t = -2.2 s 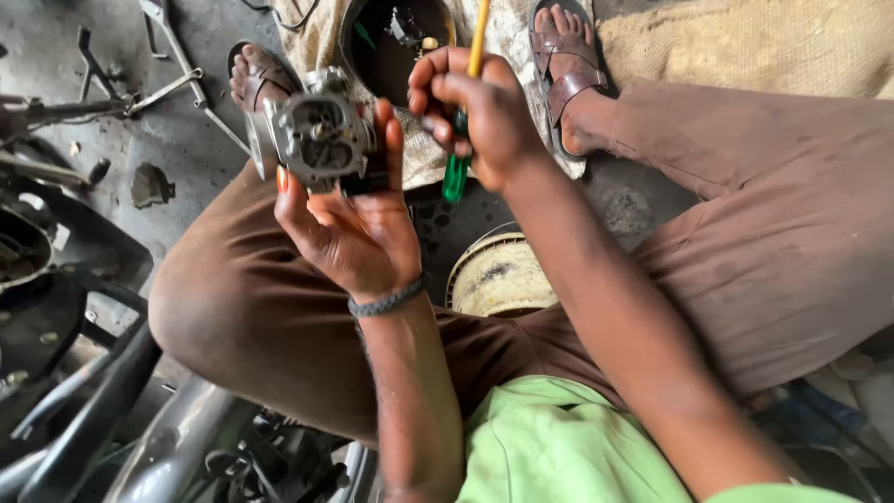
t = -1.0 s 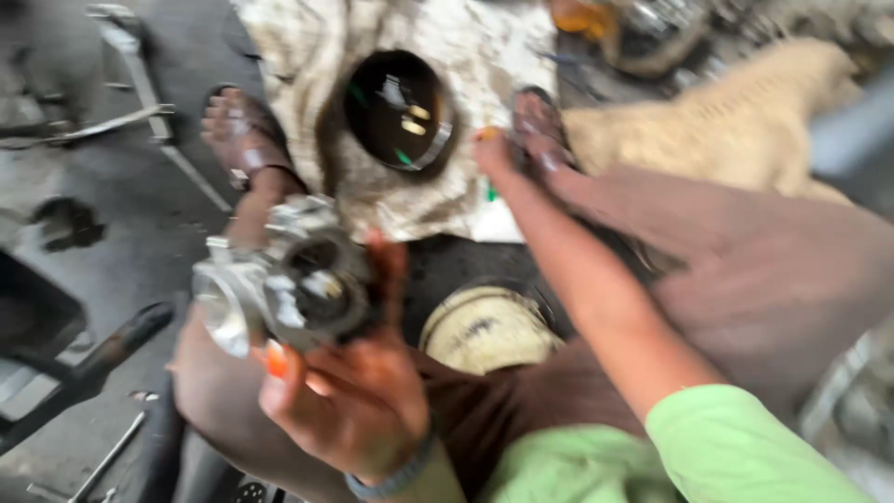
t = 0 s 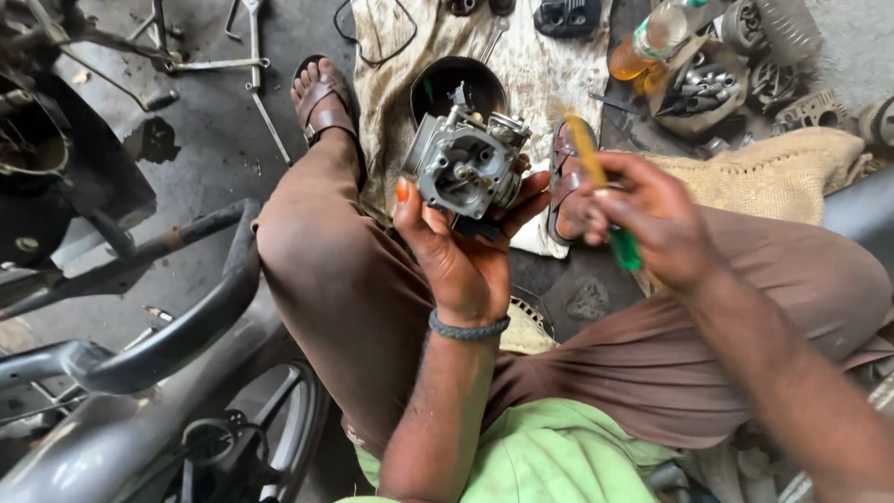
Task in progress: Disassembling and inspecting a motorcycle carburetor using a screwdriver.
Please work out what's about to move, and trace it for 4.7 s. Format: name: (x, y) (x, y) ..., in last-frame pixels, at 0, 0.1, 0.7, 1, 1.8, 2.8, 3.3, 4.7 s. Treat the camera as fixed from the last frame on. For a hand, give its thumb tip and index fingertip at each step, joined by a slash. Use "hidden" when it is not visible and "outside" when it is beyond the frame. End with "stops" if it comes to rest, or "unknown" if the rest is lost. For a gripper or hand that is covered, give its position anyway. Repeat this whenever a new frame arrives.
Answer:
grey metal carburetor: (465, 168) (475, 173) (590, 195) (609, 177) (629, 176) (460, 171) (456, 168) (476, 171)
green-handled screwdriver with yellow shaft: (598, 182) (634, 186) (673, 175) (705, 170) (731, 149) (643, 231) (570, 308) (570, 296)
left hand: (401, 190)/(479, 152) (412, 192)/(479, 155) (495, 198)/(551, 144) (519, 181)/(563, 177) (588, 267)/(532, 102) (426, 213)/(451, 174) (395, 227)/(474, 156) (416, 198)/(464, 156)
right hand: (588, 205)/(570, 170) (631, 211)/(614, 183) (638, 261)/(642, 157) (624, 245)/(687, 140) (669, 231)/(652, 152) (606, 263)/(601, 201) (596, 346)/(588, 310) (586, 331)/(581, 289)

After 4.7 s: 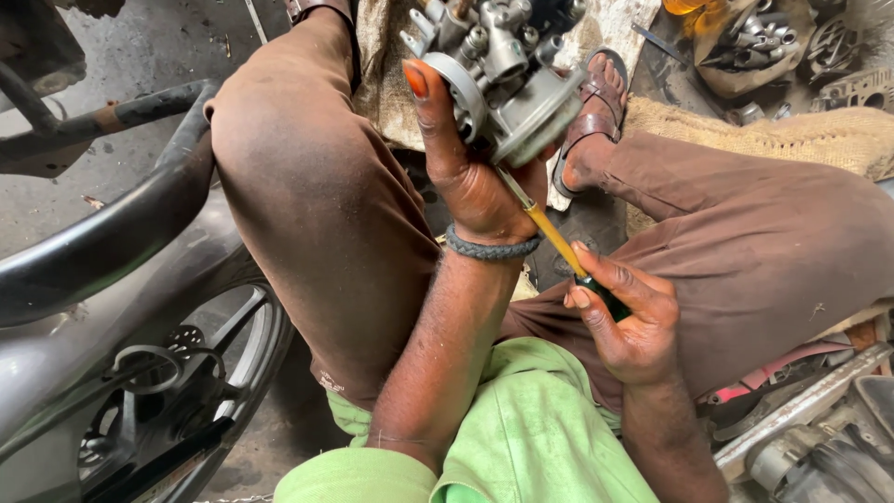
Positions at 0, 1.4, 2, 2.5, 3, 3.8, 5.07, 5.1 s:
grey metal carburetor: (496, 70) (521, 81) (538, 102) (539, 99) (551, 92) (529, 67) (420, 68) (422, 67)
green-handled screwdriver with yellow shaft: (566, 251) (568, 253) (547, 277) (549, 272) (549, 259) (585, 235) (649, 207) (649, 207)
left hand: (414, 89)/(483, 48) (428, 93)/(498, 66) (443, 103)/(492, 73) (471, 89)/(493, 67) (512, 66)/(517, 32) (486, 61)/outside (344, 124)/(401, 44) (341, 121)/(399, 38)
right hand: (574, 293)/(580, 246) (581, 297)/(580, 249) (595, 303)/(534, 294) (598, 312)/(544, 286) (582, 304)/(542, 275) (582, 258)/(614, 226) (748, 259)/(769, 192) (736, 257)/(769, 188)

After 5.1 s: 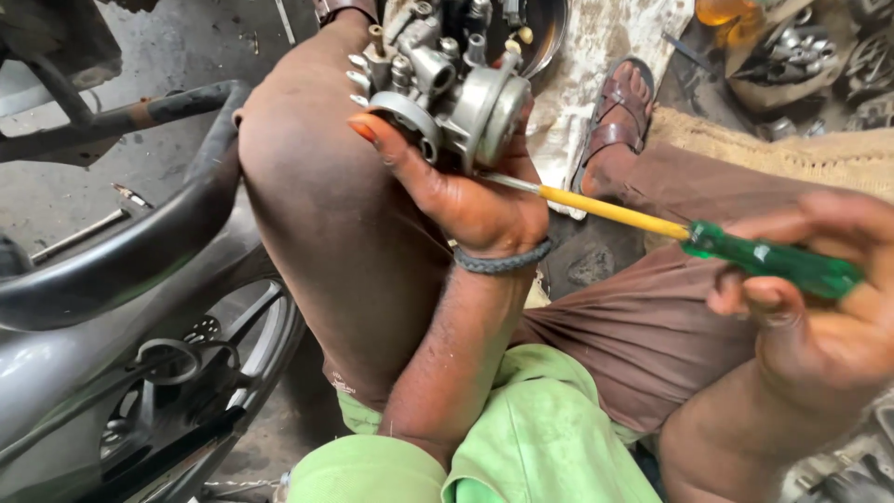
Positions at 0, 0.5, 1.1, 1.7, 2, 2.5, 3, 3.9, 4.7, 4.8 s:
grey metal carburetor: (441, 84) (433, 84) (437, 81) (447, 82) (445, 80) (448, 77) (443, 76) (443, 78) (495, 86) (494, 78)
green-handled screwdriver with yellow shaft: (668, 229) (665, 227) (665, 238) (668, 234) (665, 227) (658, 222) (666, 218) (661, 229) (610, 204) (583, 166)
left hand: (361, 137)/(420, 55) (359, 127)/(424, 70) (363, 126)/(415, 60) (375, 120)/(424, 54) (368, 121)/(424, 45) (355, 141)/(416, 40) (347, 133)/(418, 51) (354, 118)/(408, 35) (413, 129)/(495, 67) (428, 139)/(511, 108)
right hand: (756, 287)/(795, 214) (764, 266)/(788, 248) (775, 285)/(812, 225) (779, 284)/(801, 237) (768, 280)/(775, 265) (746, 267)/(759, 249) (765, 282)/(797, 245) (720, 276)/(779, 218) (580, 199)/(584, 178) (539, 206)/(560, 183)

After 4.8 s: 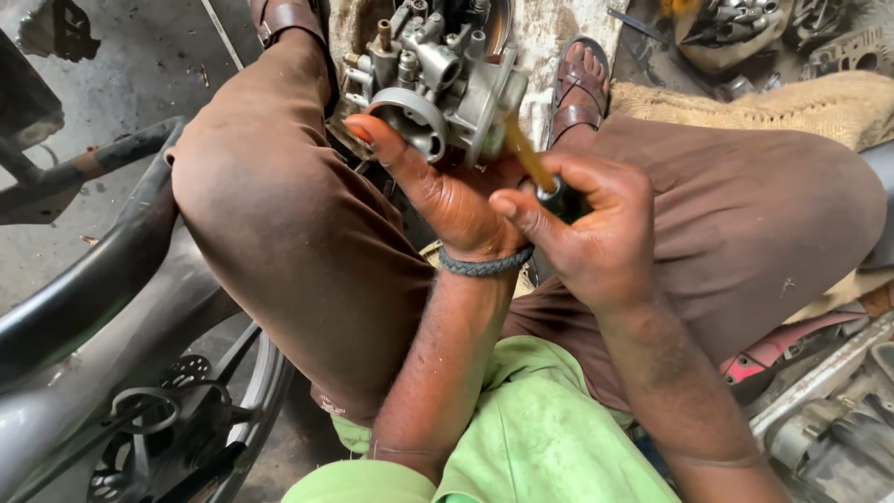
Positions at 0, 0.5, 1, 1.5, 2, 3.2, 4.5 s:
grey metal carburetor: (433, 87) (478, 75) (405, 76) (571, 86) (562, 90) (459, 88) (466, 104)
green-handled screwdriver with yellow shaft: (531, 161) (596, 98) (630, 61) (704, 86) (513, 237) (539, 244) (535, 252)
left hand: (378, 153)/(455, 113) (417, 116)/(481, 77) (338, 131)/(392, 65) (471, 136)/(481, 34) (472, 129)/(499, 52) (373, 111)/(475, 47) (387, 128)/(461, 92)
right hand: (494, 205)/(513, 181) (533, 154)/(531, 158) (565, 68)/(601, 46) (567, 195)/(622, 82) (584, 151)/(557, 135) (562, 288)/(547, 267) (582, 290)/(532, 268)

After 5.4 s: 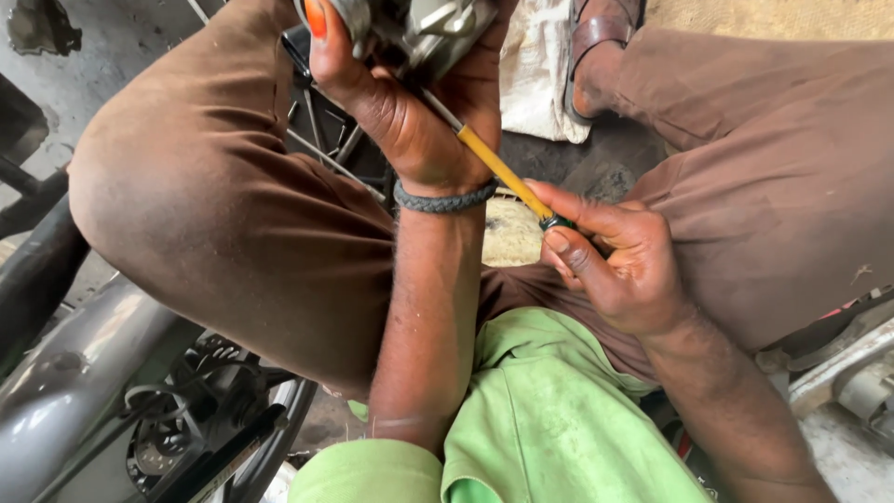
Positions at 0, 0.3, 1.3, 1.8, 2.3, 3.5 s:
grey metal carburetor: (408, 28) (413, 43) (313, 29) (317, 23) (348, 56) (350, 68)
green-handled screwdriver with yellow shaft: (520, 190) (520, 181) (575, 186) (570, 177) (571, 164) (578, 170)
left hand: (326, 52)/outside (351, 50)/(402, 14) (232, 124)/outside (230, 106)/outside (270, 112)/outside (284, 118)/outside
right hand: (554, 237)/(534, 187) (542, 226)/(533, 171) (645, 232)/(720, 194) (621, 234)/(705, 135) (617, 213)/(677, 130) (647, 208)/(679, 185)

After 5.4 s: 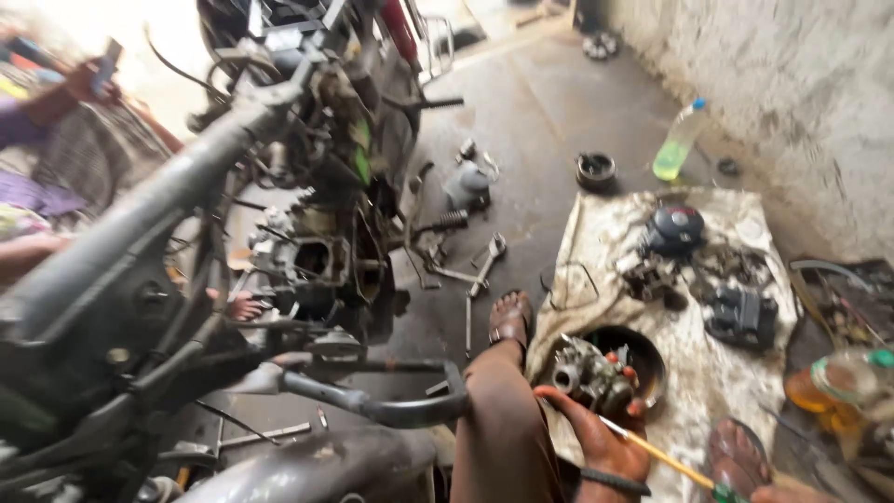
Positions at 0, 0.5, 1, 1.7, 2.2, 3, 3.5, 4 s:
grey metal carburetor: (592, 374) (599, 361) (611, 357) (641, 390) (664, 389) (635, 375) (653, 389) (661, 403)
green-handled screwdriver with yellow shaft: (677, 467) (662, 439) (646, 411) outside (744, 461) (766, 457) outside outside
left hand: (549, 379)/(599, 355) (524, 349)/(564, 313) (511, 332)/(554, 284) (609, 398)/(655, 362) (647, 422)/(654, 355) (579, 405)/(626, 351) (618, 402)/(652, 357) (634, 425)/(665, 372)
right hand: (699, 441)/(699, 421) (662, 361)/(620, 334) (669, 424)/(651, 394) outside (689, 455)/(681, 464) (719, 438)/(725, 443) outside (778, 475)/(766, 467)

